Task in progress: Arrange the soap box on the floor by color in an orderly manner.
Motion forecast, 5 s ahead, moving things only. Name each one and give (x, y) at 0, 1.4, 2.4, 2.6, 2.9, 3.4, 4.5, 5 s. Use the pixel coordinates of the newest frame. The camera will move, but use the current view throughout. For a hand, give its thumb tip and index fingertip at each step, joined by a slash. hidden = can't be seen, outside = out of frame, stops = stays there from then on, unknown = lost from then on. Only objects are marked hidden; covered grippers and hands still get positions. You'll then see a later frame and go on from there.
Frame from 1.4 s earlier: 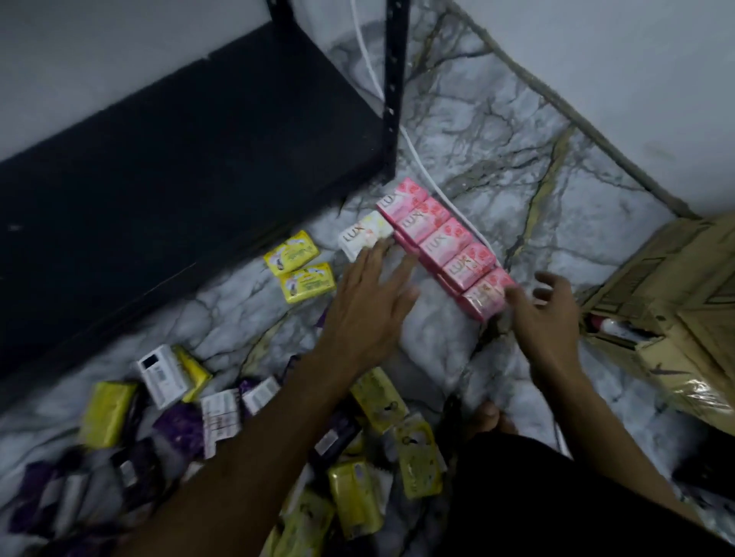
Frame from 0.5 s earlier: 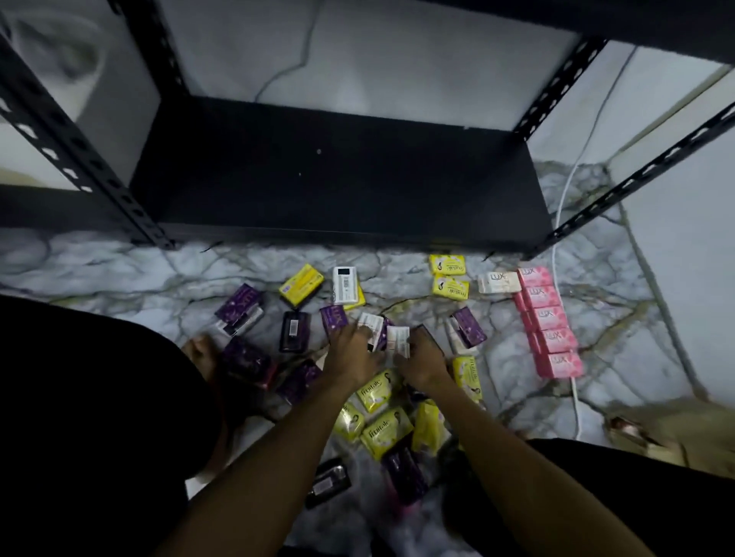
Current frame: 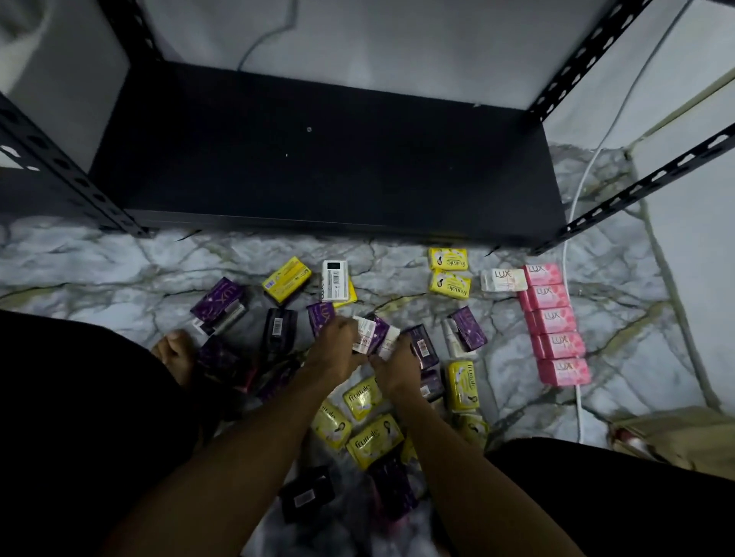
white Lux soap bar: (363, 335) (426, 382) (499, 344) hidden hidden hidden hidden hidden
white Lux soap bar: (388, 342) (439, 403) (523, 336) (507, 315) (508, 301) (511, 300) stops
white Lux soap bar: (335, 280) (335, 280) (335, 280) (335, 280) (335, 280) (335, 280) (334, 274) (381, 345)
left hand: (367, 356)/(357, 335) (445, 428)/(439, 391) (525, 308)/(513, 302) (521, 278)/(516, 269) (511, 277)/(513, 265) (508, 278)/(504, 260) (323, 373)/(315, 349) (329, 378)/(320, 361)
right hand: (374, 355)/(391, 344) (446, 431)/(435, 409) (528, 340)/(521, 335) (517, 311)/(513, 316) (510, 302)/(512, 309) (520, 304)/(507, 314) (326, 292)/(344, 265) (392, 350)/(383, 334)

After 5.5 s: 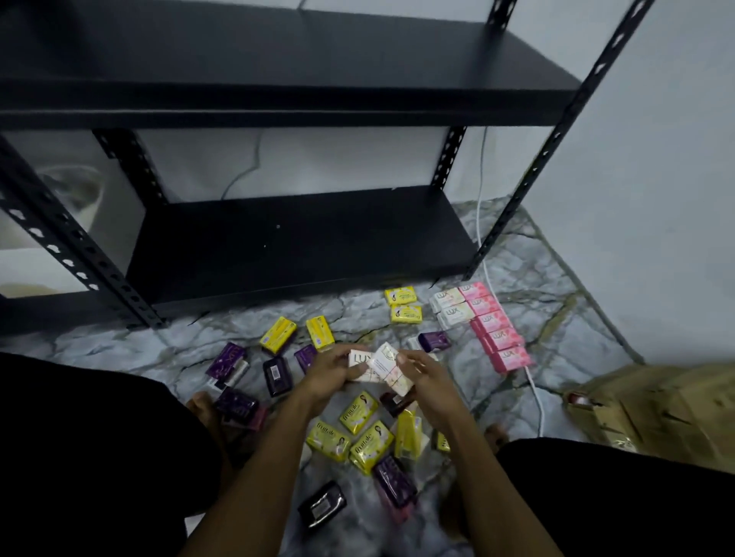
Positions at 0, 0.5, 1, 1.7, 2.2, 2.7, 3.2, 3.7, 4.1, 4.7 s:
white Lux soap bar: (392, 369) (414, 374) (461, 373) (471, 336) (464, 332) stops
white Lux soap bar: (363, 365) (399, 378) (437, 373) hidden hidden hidden hidden hidden hidden hidden
white Lux soap bar: (422, 353) (422, 353) (422, 353) (422, 353) (422, 353) (422, 353) (405, 363) (396, 360) (390, 370) (371, 364)
white Lux soap bar: (294, 455) (294, 455) (294, 455) (294, 455) (294, 455) (294, 455) (294, 455) (294, 455) (299, 455) (348, 379)
purple Lux soap bar: (434, 341) (434, 341) (434, 341) (434, 341) (434, 341) (437, 341) (375, 366) (358, 369) stops
left hand: (364, 371)/(369, 355) (400, 356)/(409, 357) (440, 371)/(439, 367) (454, 306)/(447, 296) (453, 313)/(446, 291) (434, 348)/(428, 325) (368, 375)/(361, 359) (295, 428)/(295, 423) (302, 475)/(289, 444) (347, 375)/(348, 379)
right hand: (397, 357)/(393, 358) (416, 367)/(424, 366) (456, 354)/(455, 374) (467, 330)/(471, 334) (466, 327)/(465, 332) (450, 358)/(446, 357) (407, 388)/(412, 384) (387, 367)/(407, 366) (384, 377)/(398, 374) (370, 382)/(380, 376)

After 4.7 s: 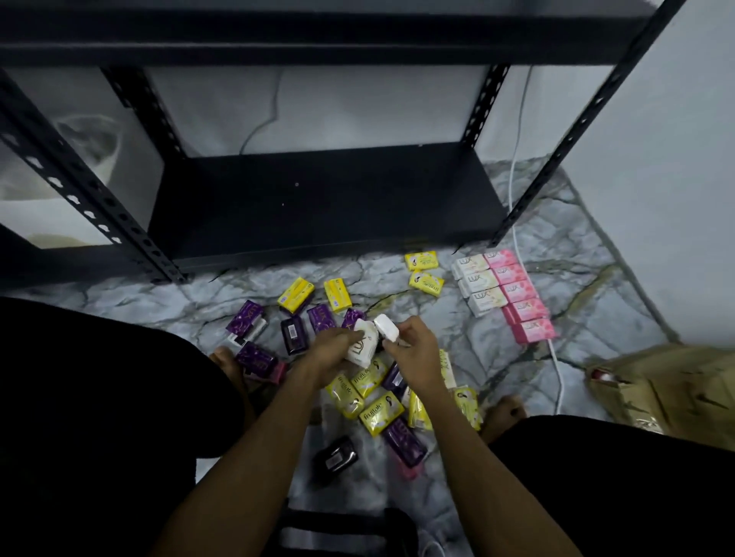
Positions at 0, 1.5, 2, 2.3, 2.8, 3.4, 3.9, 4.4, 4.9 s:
white Lux soap bar: (387, 328) (502, 330) (496, 318) (505, 312) hidden hidden hidden hidden hidden
white Lux soap bar: (363, 342) (451, 326) (462, 322) (479, 320) (500, 319) stops
yellow soap bar: (422, 405) (422, 405) (422, 405) (422, 405) (422, 405) (422, 405) (416, 403) (411, 400) (406, 397)
left hand: (362, 338)/(363, 342) (453, 325)/(448, 318) (464, 320)/(462, 313) (482, 314)/(481, 308) (488, 288)/(489, 273) (487, 294)/(476, 273) (373, 343)/(362, 341) (312, 404)/(318, 399) (349, 395)/(354, 389)
right hand: (385, 345)/(395, 341) (498, 329)/(503, 333) (499, 317)/(503, 326) (500, 318)/(485, 324) (504, 318)/(504, 328) (509, 320)/(500, 327) (422, 341)/(430, 344) (394, 401)/(392, 397) (408, 405)/(419, 397)

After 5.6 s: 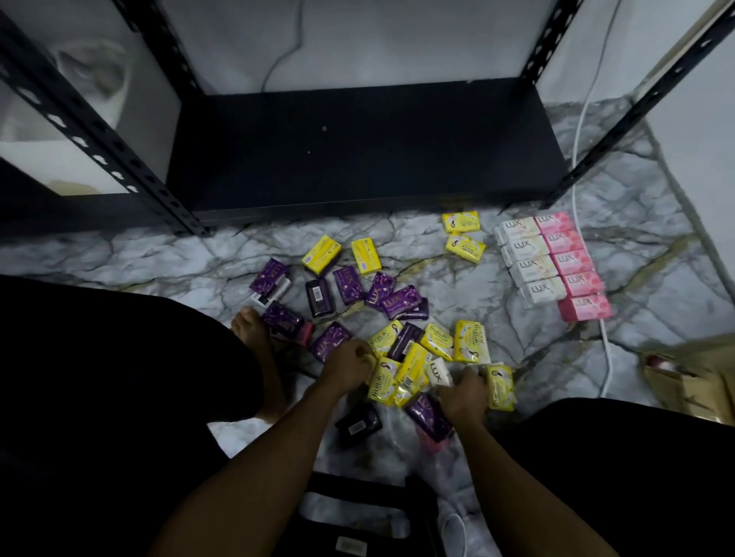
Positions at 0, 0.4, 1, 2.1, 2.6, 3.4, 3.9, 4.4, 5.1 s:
white Lux soap bar: (438, 371) (428, 321) (358, 314) (441, 301) (493, 333) (552, 316) stops
white Lux soap bar: (276, 293) (276, 293) (286, 287) (418, 297) (481, 325) hidden hidden hidden hidden
left hand: (366, 366)/(368, 357) (322, 311)/(322, 309) (285, 306)/(282, 294) (419, 287)/(427, 295) (482, 321)/(487, 334) (553, 286)/(551, 250) (547, 295)/(544, 259) (454, 296)/(442, 272) (398, 362)/(394, 349)
right hand: (428, 390)/(448, 378) (427, 327)/(440, 324) (360, 318)/(365, 307) (448, 294)/(449, 286) (502, 327)/(484, 323) (560, 310)/(555, 318) (566, 312)/(552, 314) (513, 306)/(504, 307) (462, 358)/(468, 354)

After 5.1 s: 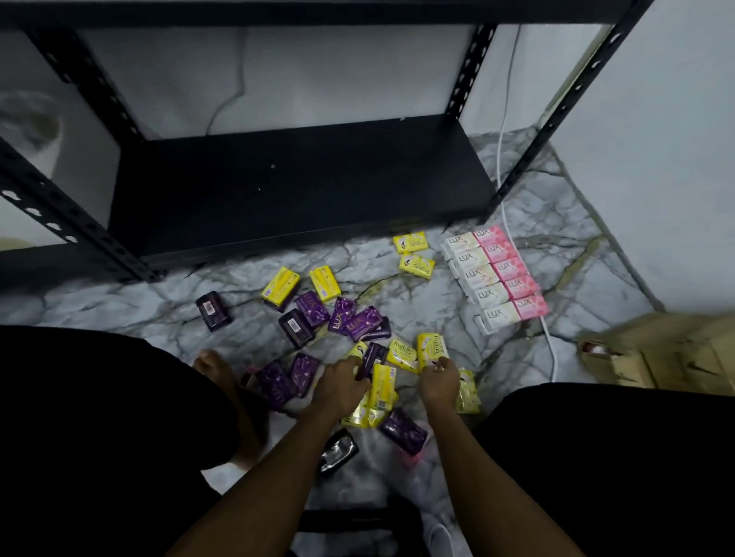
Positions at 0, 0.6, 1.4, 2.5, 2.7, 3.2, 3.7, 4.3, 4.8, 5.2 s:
white Lux soap bar: hidden (439, 352) (439, 352) (435, 331) (435, 330) (463, 342) (512, 344) (509, 339) stops
white Lux soap bar: hidden hidden (457, 380) (452, 359) (454, 347) (472, 353) hidden hidden hidden hidden
yellow soap bar: (432, 350) (403, 358) stops
yellow soap bar: (466, 392) (466, 392) (450, 402) (464, 439) stops
left hand: (367, 381)/(362, 369) (373, 393)/(375, 379) (402, 368)/(399, 356) (433, 335)/(426, 326) (434, 332)/(424, 328) (452, 337)/(443, 334) (507, 338)/(500, 333) (490, 327)/(497, 311) (496, 322)/(505, 309) (494, 332)/(498, 307)
right hand: (426, 369)/(432, 364) (419, 363)/(413, 360) (462, 391)/(465, 384) (451, 366)/(452, 365) (453, 356)/(452, 354) (469, 356)/(466, 350) (512, 342)/(501, 347) (519, 336)/(516, 345) (521, 337)/(511, 343) (520, 335)/(507, 343)

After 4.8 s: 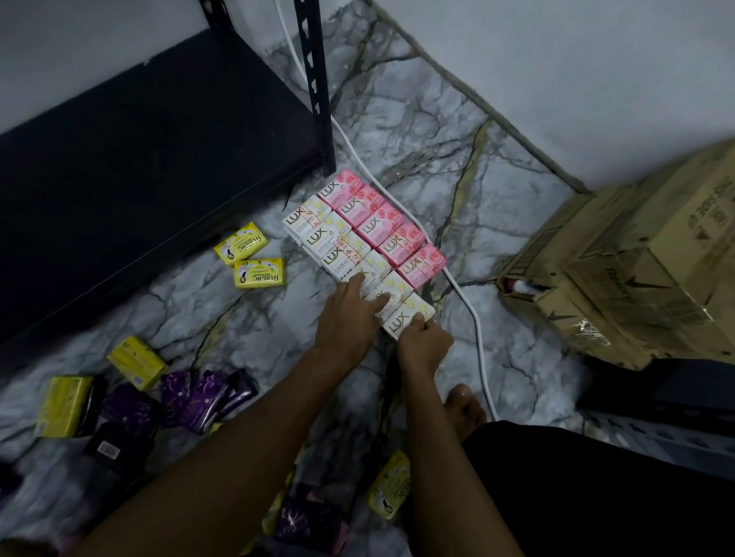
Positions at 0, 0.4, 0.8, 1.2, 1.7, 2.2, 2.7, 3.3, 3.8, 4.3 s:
pink Lux soap bar: (331, 537) (331, 537) (331, 537) (331, 537) (331, 537) (331, 537) (310, 516) (287, 538) (228, 520) (280, 499)
pink Lux soap bar: hidden hidden hidden outside outside outside outside outside (146, 553) outside
purple Lux soap bar: (308, 523) (308, 523) (308, 523) (308, 523) (310, 511) (313, 468) (326, 450) stops
purple Lux soap bar: (107, 548) (107, 548) (107, 548) (107, 548) (107, 548) outside (127, 514) stops
left hand: (380, 314)/(387, 288) (379, 332)/(375, 293) (255, 420)/(240, 384) (131, 547)/(142, 526) outside/(204, 556) outside/(100, 547) (115, 551)/(119, 529) (119, 544)/(93, 545) (164, 496)/(192, 533) (234, 479)/(270, 514)
right hand: (422, 312)/(416, 319) (420, 310)/(413, 322) (334, 350)/(354, 344) (251, 483)/(265, 469) (308, 525)/(302, 539) (288, 531)/(313, 510) (283, 542)/(337, 492) (277, 546)/(290, 537) (220, 530)/(217, 500) (273, 538)/(292, 464)

